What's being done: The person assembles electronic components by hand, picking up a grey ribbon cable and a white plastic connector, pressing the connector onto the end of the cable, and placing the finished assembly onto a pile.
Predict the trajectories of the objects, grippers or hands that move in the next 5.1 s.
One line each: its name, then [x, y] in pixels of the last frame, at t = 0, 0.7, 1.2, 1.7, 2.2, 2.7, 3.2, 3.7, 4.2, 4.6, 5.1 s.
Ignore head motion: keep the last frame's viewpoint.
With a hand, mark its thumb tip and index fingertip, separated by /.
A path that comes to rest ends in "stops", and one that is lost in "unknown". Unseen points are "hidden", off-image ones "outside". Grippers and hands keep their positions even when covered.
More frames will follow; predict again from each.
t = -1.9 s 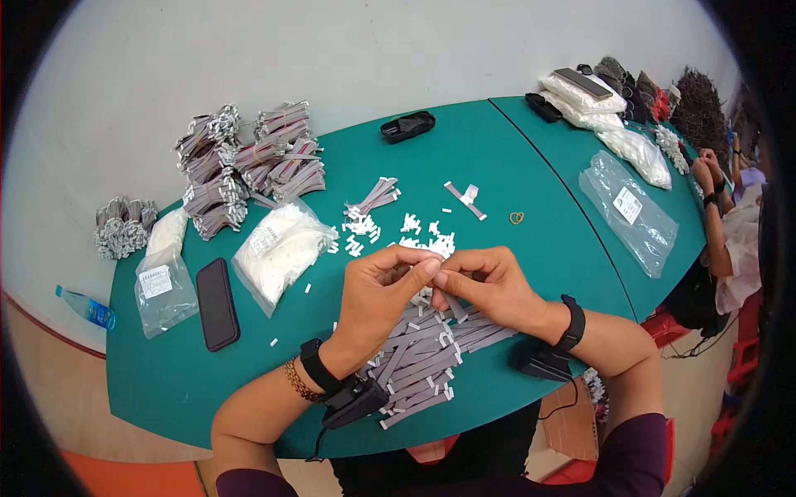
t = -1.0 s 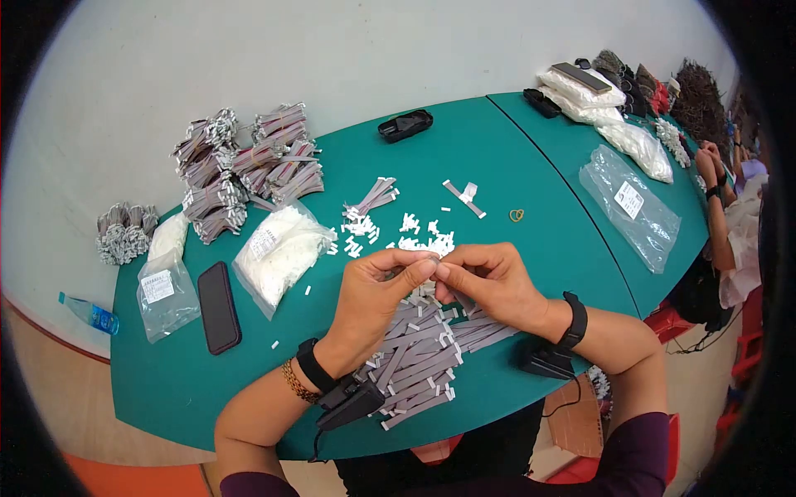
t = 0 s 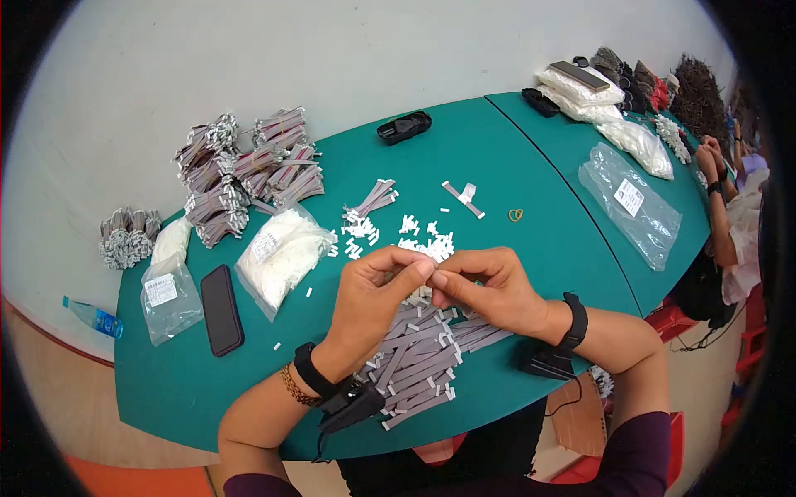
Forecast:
white plastic connector: hidden hidden hidden hidden [399, 266] [419, 263] [424, 269] [425, 272] [427, 274] [431, 275] [431, 265]
left hand: [426, 265]/[432, 264] [422, 261]/[429, 267] [423, 266]/[425, 272] [392, 250]/[392, 247] [394, 266]/[391, 259] [412, 262]/[420, 254] [416, 269]/[426, 260] [418, 270]/[430, 262] [420, 271]/[432, 262] [425, 275]/[433, 266] [422, 262]/[433, 253]

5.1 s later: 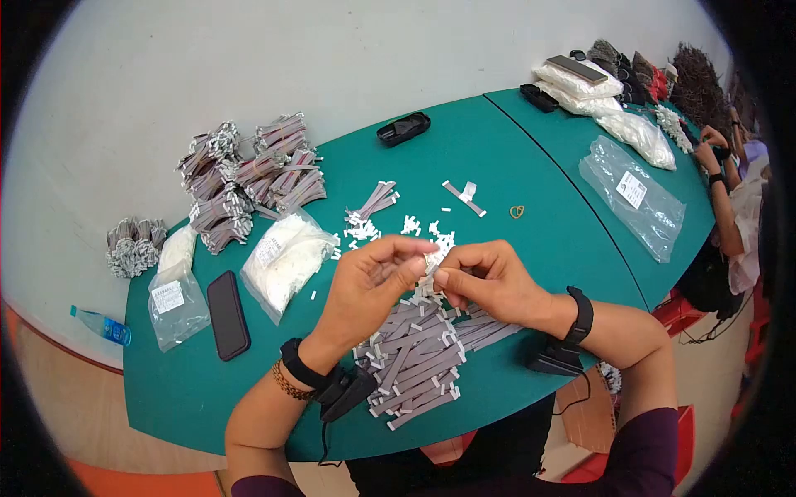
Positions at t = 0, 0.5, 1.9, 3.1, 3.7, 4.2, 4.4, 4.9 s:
grey ribbon cable: [435, 273] [432, 281] [430, 283] [378, 306] stops
grey ribbon cable: hidden hidden hidden hidden hidden hidden [484, 309] [451, 261]
white plastic connector: [429, 263] [429, 279] [427, 281] [374, 281] stops
left hand: [420, 261]/[432, 252] [428, 269]/[417, 289] [427, 271]/[419, 295] [382, 264]/[382, 254] [383, 265]/[384, 252] [385, 258]/[383, 253] [388, 252]/[388, 243] [394, 248]/[401, 232]
right hand: [440, 275]/[444, 294] [438, 284]/[445, 302] [435, 286]/[442, 305] [429, 304]/[433, 299] [476, 295]/[476, 293] [490, 306]/[488, 302] [488, 308]/[488, 301] [444, 248]/[437, 238]

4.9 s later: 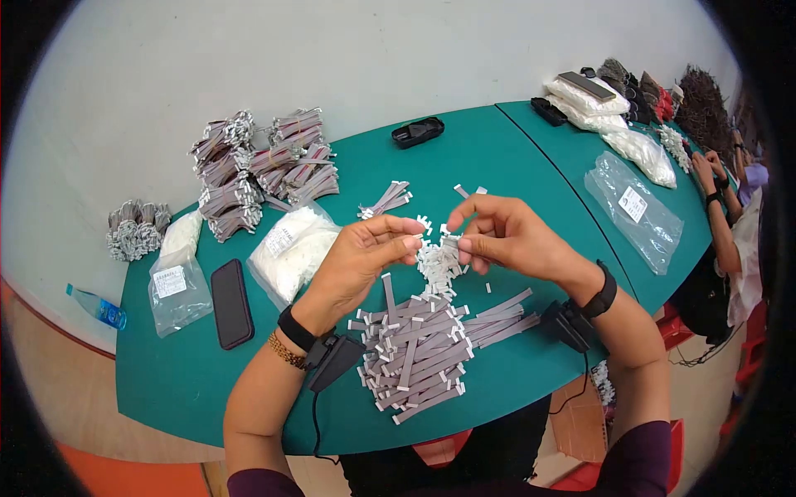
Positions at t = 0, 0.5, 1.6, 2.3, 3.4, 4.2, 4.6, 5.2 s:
grey ribbon cable: [468, 257] [468, 263] [461, 285] [467, 283] [467, 285] [462, 286] [475, 291] [455, 265]
white plastic connector: [419, 239] [430, 248] [447, 257] stops
left hand: [413, 242]/[419, 228] [424, 248]/[430, 242] [446, 260]/[448, 259] stops
right hand: [462, 244]/[455, 235] [465, 246]/[459, 248] [460, 264]/[449, 274] [462, 262]/[451, 271] [463, 261]/[453, 270] [461, 260]/[447, 271] [459, 266]/[451, 281] [453, 270]/[447, 280]

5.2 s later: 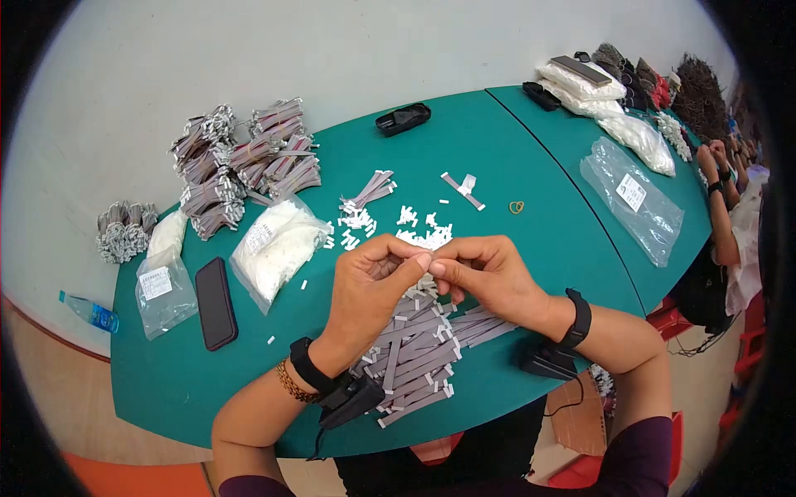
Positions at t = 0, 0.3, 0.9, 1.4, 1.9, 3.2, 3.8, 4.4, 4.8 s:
left hand: [425, 258]/[428, 257] [424, 255]/[431, 249] [408, 250]/[421, 239] [412, 251]/[423, 246] [419, 259]/[432, 250] [422, 259]/[435, 250] [426, 261]/[436, 251] stops
right hand: [435, 267]/[429, 277] [445, 256]/[439, 269] [447, 260]/[439, 267] [443, 269]/[438, 277] [441, 270]/[437, 281] [443, 265]/[442, 282] stops

